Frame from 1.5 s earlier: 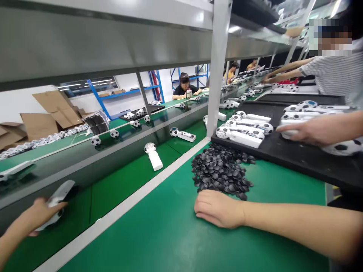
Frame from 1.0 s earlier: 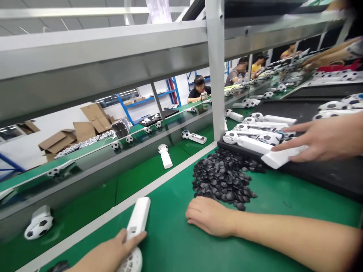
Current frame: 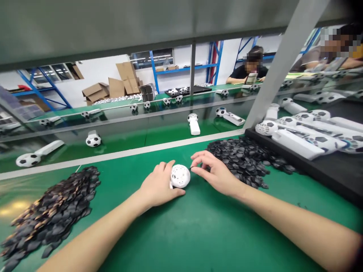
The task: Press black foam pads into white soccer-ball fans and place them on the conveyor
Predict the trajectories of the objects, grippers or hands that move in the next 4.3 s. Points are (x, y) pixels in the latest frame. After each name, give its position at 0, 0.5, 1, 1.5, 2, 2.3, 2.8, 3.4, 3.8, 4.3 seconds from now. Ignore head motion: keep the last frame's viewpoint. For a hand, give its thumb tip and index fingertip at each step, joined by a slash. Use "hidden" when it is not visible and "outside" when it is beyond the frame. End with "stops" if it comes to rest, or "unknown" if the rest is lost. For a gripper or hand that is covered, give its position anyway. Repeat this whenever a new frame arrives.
white soccer-ball fan: (172, 180) (173, 180) (175, 179) (161, 176) (164, 175) (166, 173) (168, 174) stops
black foam pad: (191, 168) (180, 184) (181, 183) (169, 180) (169, 183) (169, 182) (171, 183) (172, 186) stops
black foam pad: hidden hidden hidden hidden hidden (192, 164) (183, 183) (182, 183) (180, 186) (181, 186)
left hand: (184, 191)/(175, 162) (187, 191)/(182, 172) (189, 186)/(180, 174) (161, 178)/(171, 161) (161, 177)/(176, 162) (161, 177)/(176, 162) (174, 189)/(180, 166) (188, 186)/(181, 170) stops
right hand: (193, 169)/(192, 170) (183, 185)/(186, 184) (182, 186)/(180, 164) (201, 163)/(201, 165) (200, 168)/(196, 168) (196, 166)/(191, 166) (186, 182)/(187, 183) (184, 185)/(182, 172) (181, 185)/(179, 168) (181, 183)/(178, 170)

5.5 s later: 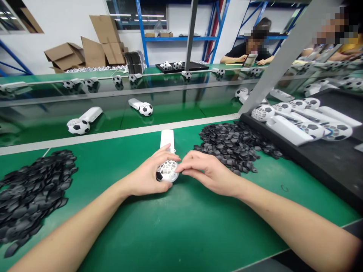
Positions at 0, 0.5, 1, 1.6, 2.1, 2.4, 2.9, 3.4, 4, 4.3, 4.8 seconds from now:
white soccer-ball fan: (167, 157) (166, 157) (166, 159) (170, 158) (167, 158) (172, 164) (173, 162) (171, 163) (153, 143) (151, 146) (170, 153)
black foam pad: (178, 171) (171, 179) (174, 177) (175, 176) (162, 176) (158, 179) hidden hidden hidden hidden hidden
black foam pad: hidden hidden hidden hidden (186, 159) (176, 169) (172, 175) (162, 177) hidden hidden hidden
left hand: (167, 182)/(182, 164) (179, 186)/(183, 164) (175, 182)/(184, 166) (179, 184)/(178, 160) (171, 182)/(175, 159) (163, 183)/(178, 160) (175, 178)/(178, 161) (166, 164)/(165, 153) (140, 137)/(145, 140) (147, 141)/(150, 142) (172, 169)/(166, 147)
right hand: (185, 170)/(177, 173) (181, 177)/(173, 183) (178, 176)/(177, 176) (195, 148)/(195, 145) (187, 157)/(186, 159) (181, 171)/(177, 172) (175, 173)/(175, 177) (180, 159)/(183, 157) (193, 155)/(190, 156) (192, 156)/(186, 156) (187, 162)/(187, 164)

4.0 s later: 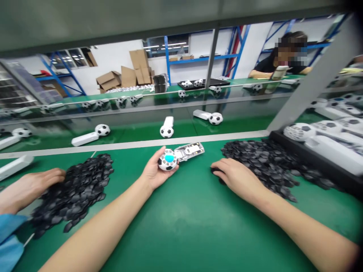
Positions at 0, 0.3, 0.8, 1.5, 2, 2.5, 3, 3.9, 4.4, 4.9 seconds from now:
white soccer-ball fan: (180, 155) (180, 157) (199, 165) (192, 163) (193, 169) (192, 168) (192, 166) (188, 112) stops
white soccer-ball fan: (92, 135) (92, 135) (92, 135) (92, 135) (92, 135) (92, 135) (92, 135) (138, 129) (141, 126) (163, 118)
left hand: (166, 148)/(169, 151) (172, 153)/(173, 153) (195, 182)/(189, 160) (163, 146)/(171, 152) (193, 176)/(193, 163) (189, 183)/(193, 163) (187, 166)/(193, 162) (148, 129)/(136, 122) (144, 131)/(135, 131) (164, 125)/(155, 120)
right hand: (215, 171)/(211, 171) (214, 171)/(207, 170) (209, 177)/(209, 179) (209, 177)/(212, 153) (199, 202)/(192, 174) (199, 202)/(192, 181) (200, 202)/(191, 183) (206, 186)/(198, 178) stops

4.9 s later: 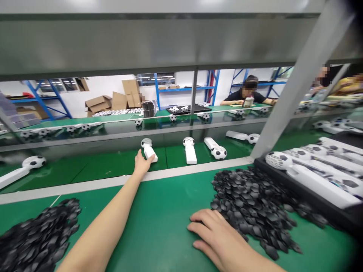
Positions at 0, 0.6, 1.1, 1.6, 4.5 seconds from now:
white soccer-ball fan: (149, 150) (198, 147) stops
left hand: (151, 155)/(141, 149) (200, 169)/(199, 162) (187, 181)/(184, 175) (190, 191)/(188, 182) (195, 196)/(189, 186)
right hand: (198, 241)/(188, 233) (195, 242)/(191, 233) (212, 199)/(219, 181) (208, 207)/(205, 204) (206, 232)/(200, 223)

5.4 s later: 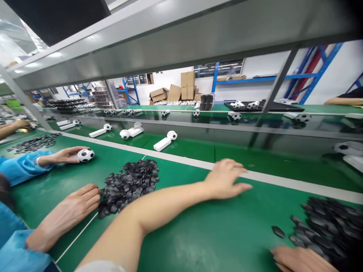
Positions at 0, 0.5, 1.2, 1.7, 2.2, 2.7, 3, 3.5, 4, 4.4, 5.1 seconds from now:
white soccer-ball fan: (136, 130) (138, 127) (176, 137) (247, 224) (261, 241) (252, 229) (254, 229) (259, 229) (263, 217) (263, 217) (254, 215)
black foam pad: hidden hidden hidden (281, 217) (279, 217) (253, 242) (252, 240) (246, 236) (235, 219) stops
black foam pad: hidden hidden hidden hidden hidden hidden hidden hidden (286, 219) (279, 223) (258, 237)
left hand: (250, 185)/(245, 169) (140, 134)/(135, 127) (171, 140)/(166, 133) (230, 255)/(234, 226) (278, 265)/(240, 210) (266, 260)/(256, 215) (267, 259)/(259, 217) (238, 227)/(252, 207) (225, 209)/(258, 210) (226, 211)/(257, 208) (260, 244)/(254, 209)

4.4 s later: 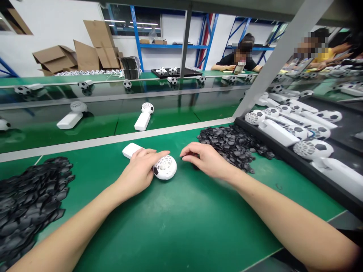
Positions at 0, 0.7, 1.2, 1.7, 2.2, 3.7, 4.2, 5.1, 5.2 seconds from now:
white soccer-ball fan: (154, 162) (153, 163) (154, 162) (159, 160) (163, 161) (165, 160) (165, 160) (170, 160) (170, 159)
black foam pad: (181, 157) (167, 175) (165, 177) (159, 178) (156, 179) (157, 178) (158, 178) hidden hidden
black foam pad: hidden hidden hidden (193, 161) (176, 171) (171, 179) (170, 178) (164, 178) (161, 176)
left hand: (150, 169)/(170, 154) (171, 178)/(168, 156) (173, 182)/(170, 158) (172, 181)/(173, 162) (167, 186)/(176, 163) (174, 185)/(176, 164) (173, 184)/(177, 165) (169, 182)/(172, 161) (167, 180)/(170, 159)
right hand: (185, 157)/(182, 159) (170, 174)/(166, 158) (179, 160)/(179, 159) (194, 163)/(194, 163) (179, 172)/(176, 172) (174, 178)/(175, 181) (173, 177)/(177, 178) (195, 155)/(193, 156) (196, 154)/(193, 155)

